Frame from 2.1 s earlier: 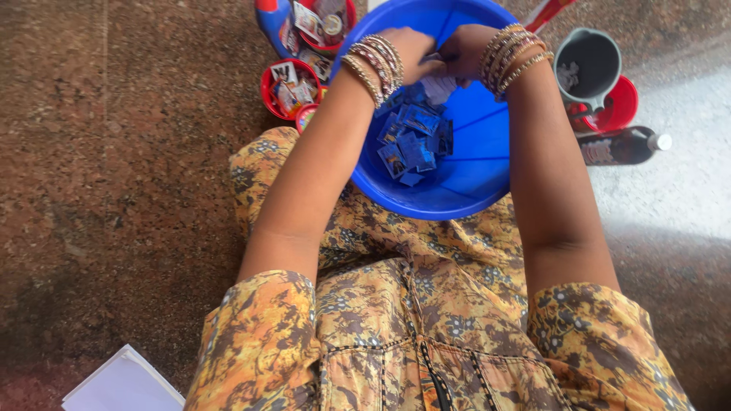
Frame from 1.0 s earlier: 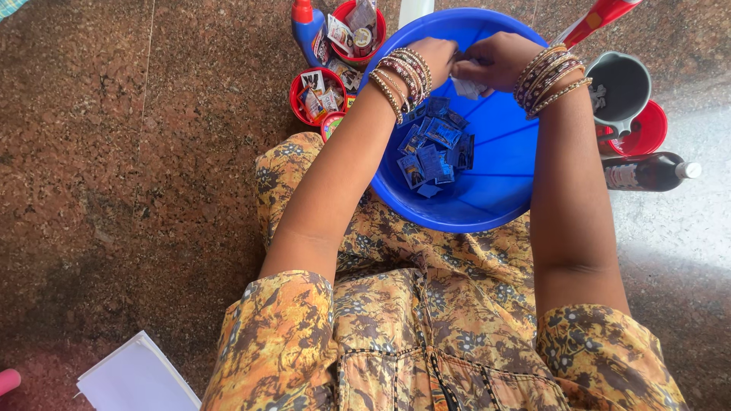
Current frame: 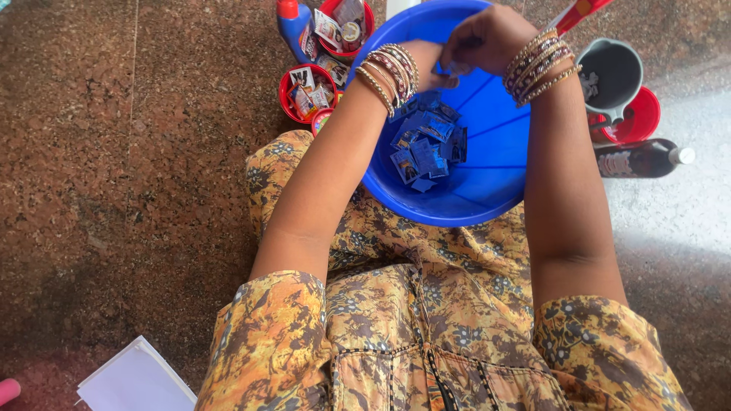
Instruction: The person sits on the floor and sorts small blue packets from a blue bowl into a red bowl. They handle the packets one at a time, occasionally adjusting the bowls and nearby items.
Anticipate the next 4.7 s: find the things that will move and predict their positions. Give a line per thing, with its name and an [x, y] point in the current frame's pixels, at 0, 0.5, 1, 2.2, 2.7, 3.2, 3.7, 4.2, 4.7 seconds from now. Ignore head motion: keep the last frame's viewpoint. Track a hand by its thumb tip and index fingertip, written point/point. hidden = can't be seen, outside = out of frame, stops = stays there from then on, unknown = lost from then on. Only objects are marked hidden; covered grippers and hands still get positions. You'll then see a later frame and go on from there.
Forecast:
crumpled whitish packet: [452, 69] [454, 60] [453, 45] hidden hidden hidden hidden hidden hidden
left hand: [454, 86]/[447, 64] [455, 66]/[440, 51] [456, 52]/[463, 33] [449, 47]/[452, 41] [470, 54]/[443, 68] [456, 46]/[451, 45] outside/[418, 29] [293, 57]/[300, 54] [310, 57]/[297, 55]
right hand: [456, 58]/[447, 58] [456, 62]/[446, 51] [462, 37]/[467, 24] [462, 9]/[466, 4] [460, 6]/[465, 3] [459, 8]/[465, 7] [462, 5]/[473, 8] [465, 3]/[476, 12] [468, 5]/[477, 14]

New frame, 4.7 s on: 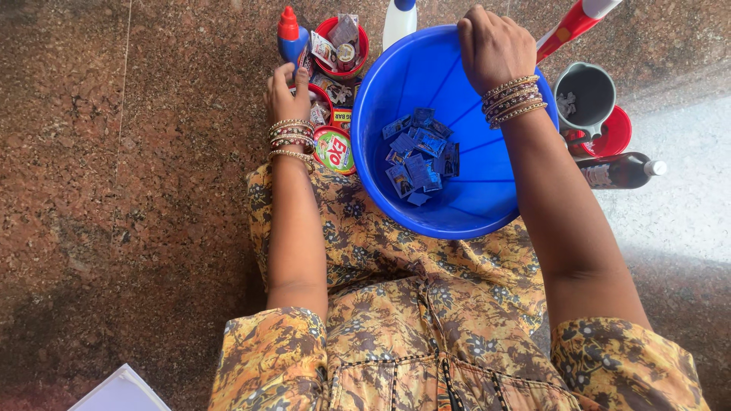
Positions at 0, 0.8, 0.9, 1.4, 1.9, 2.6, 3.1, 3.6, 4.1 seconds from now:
left hand: [304, 67]/[290, 64] [518, 370]/[521, 358] [503, 340]/[504, 327] [423, 88]/[420, 82] [422, 92]/[425, 79] [422, 108]/[427, 80] [423, 105]/[426, 80] [422, 102]/[429, 81] [429, 92]/[431, 82]
right hand: [467, 21]/[474, 30] [462, 19]/[470, 28] [465, 18]/[470, 24] [466, 16]/[472, 23] [425, 111]/[431, 107] [416, 132]/[412, 128] [444, 127]/[435, 105] [453, 126]/[442, 110] [449, 123]/[440, 109]

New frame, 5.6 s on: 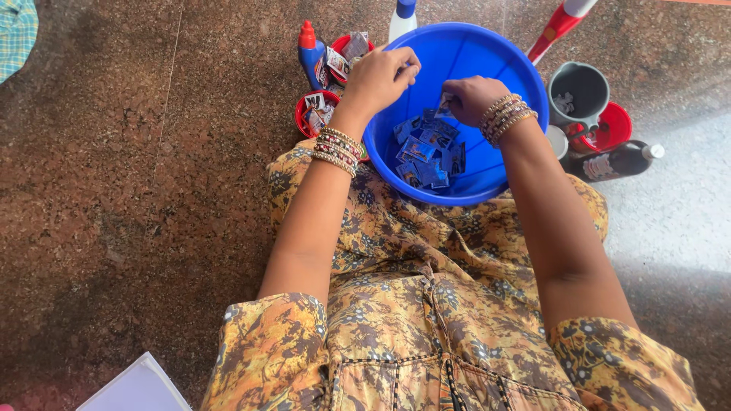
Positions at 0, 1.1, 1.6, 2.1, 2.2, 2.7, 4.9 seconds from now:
blue plastic bucket: [452, 114] [456, 111] [446, 115] [456, 137] [463, 137] [470, 142] hidden
silver and orange printed sachet: [445, 104] [440, 106] [432, 92] [385, 45] outside [334, 47] hidden
left hand: [417, 69]/[412, 71] [430, 75]/[419, 67] [421, 88]/[414, 79] [366, 32]/[373, 39] [342, 5]/[352, 8] [330, 34]/[311, 29] [447, 182]/[454, 182]
right hand: [453, 105]/[446, 99] [447, 103]/[439, 93] [435, 61]/[440, 46] [438, 13]/[452, 40] [447, 11]/[460, 38] [448, 10]/[464, 38] unknown

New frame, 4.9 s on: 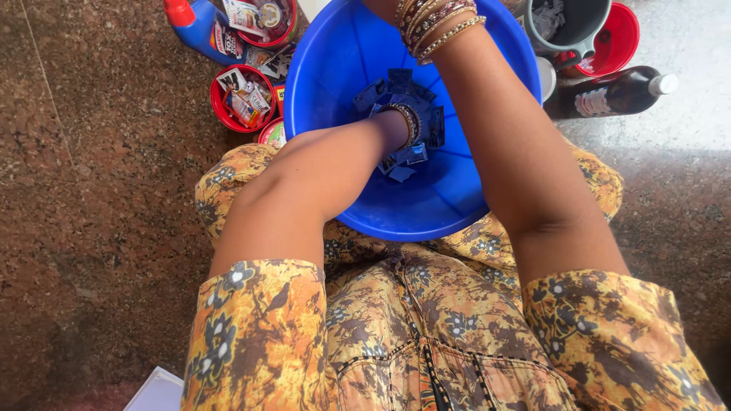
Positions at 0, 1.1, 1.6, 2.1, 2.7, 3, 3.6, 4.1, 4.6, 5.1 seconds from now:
small pale bluish packet: hidden [406, 92] [399, 74] [396, 66] [392, 65] hidden hidden hidden hidden hidden
left hand: [407, 135]/[415, 133] [403, 94]/[404, 89] [403, 67]/[403, 71] [410, 73]/[399, 63] [403, 66]/[399, 71] [411, 63]/[399, 69] [386, 65]/[390, 65] [403, 58]/[390, 60] [386, 62]/[394, 51] [406, 65]/[387, 71]

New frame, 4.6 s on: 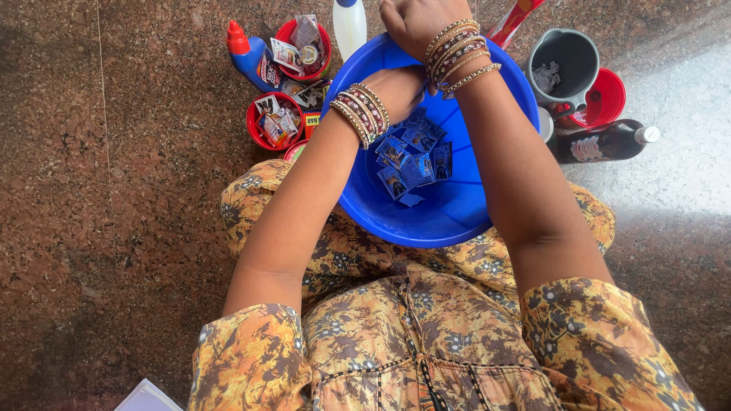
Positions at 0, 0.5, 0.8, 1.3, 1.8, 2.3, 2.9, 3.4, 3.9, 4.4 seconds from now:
blue plastic bucket: [429, 136] [428, 136] [429, 135] [429, 135] [429, 134] [430, 131] [429, 136] [399, 137] [393, 135] [396, 143]
left hand: [419, 93]/[425, 85] [437, 96]/[418, 101] [428, 87]/[418, 83] [412, 92]/[428, 90] [430, 94]/[432, 93] [247, 34]/[277, 36] [309, 86]/[341, 112] [274, 71]/[317, 114] [256, 70]/[305, 113] [265, 74]/[310, 118]
right hand: [385, 1]/[399, 18] [384, 0]/[399, 18] outside/[398, 19] [384, 0]/[398, 18] outside/[398, 19] outside/[404, 18] outside/[393, 17] [389, 107]/[388, 102] [377, 140]/[373, 134] [386, 129]/[390, 129]

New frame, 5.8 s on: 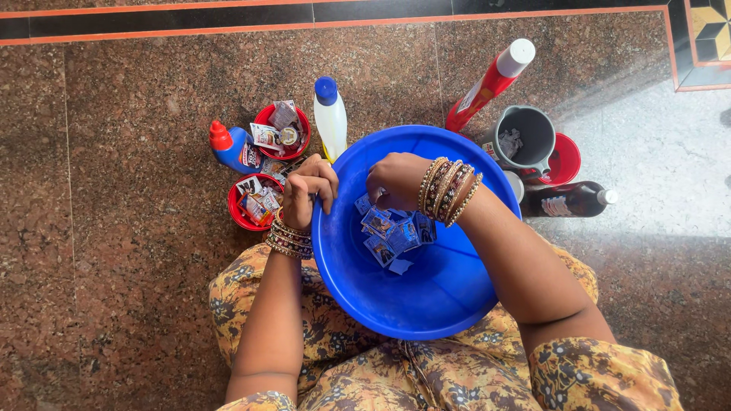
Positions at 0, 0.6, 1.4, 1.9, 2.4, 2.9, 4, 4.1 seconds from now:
small blue packet: [380, 195] [378, 212] [372, 207] hidden hidden hidden hidden hidden
right hand: [382, 205]/[377, 203] [388, 204]/[376, 210] [370, 205]/[368, 203] [369, 199]/[359, 203] [360, 196]/[357, 196] [378, 194]/[375, 200] [375, 199]/[382, 205] [379, 189]/[381, 192]

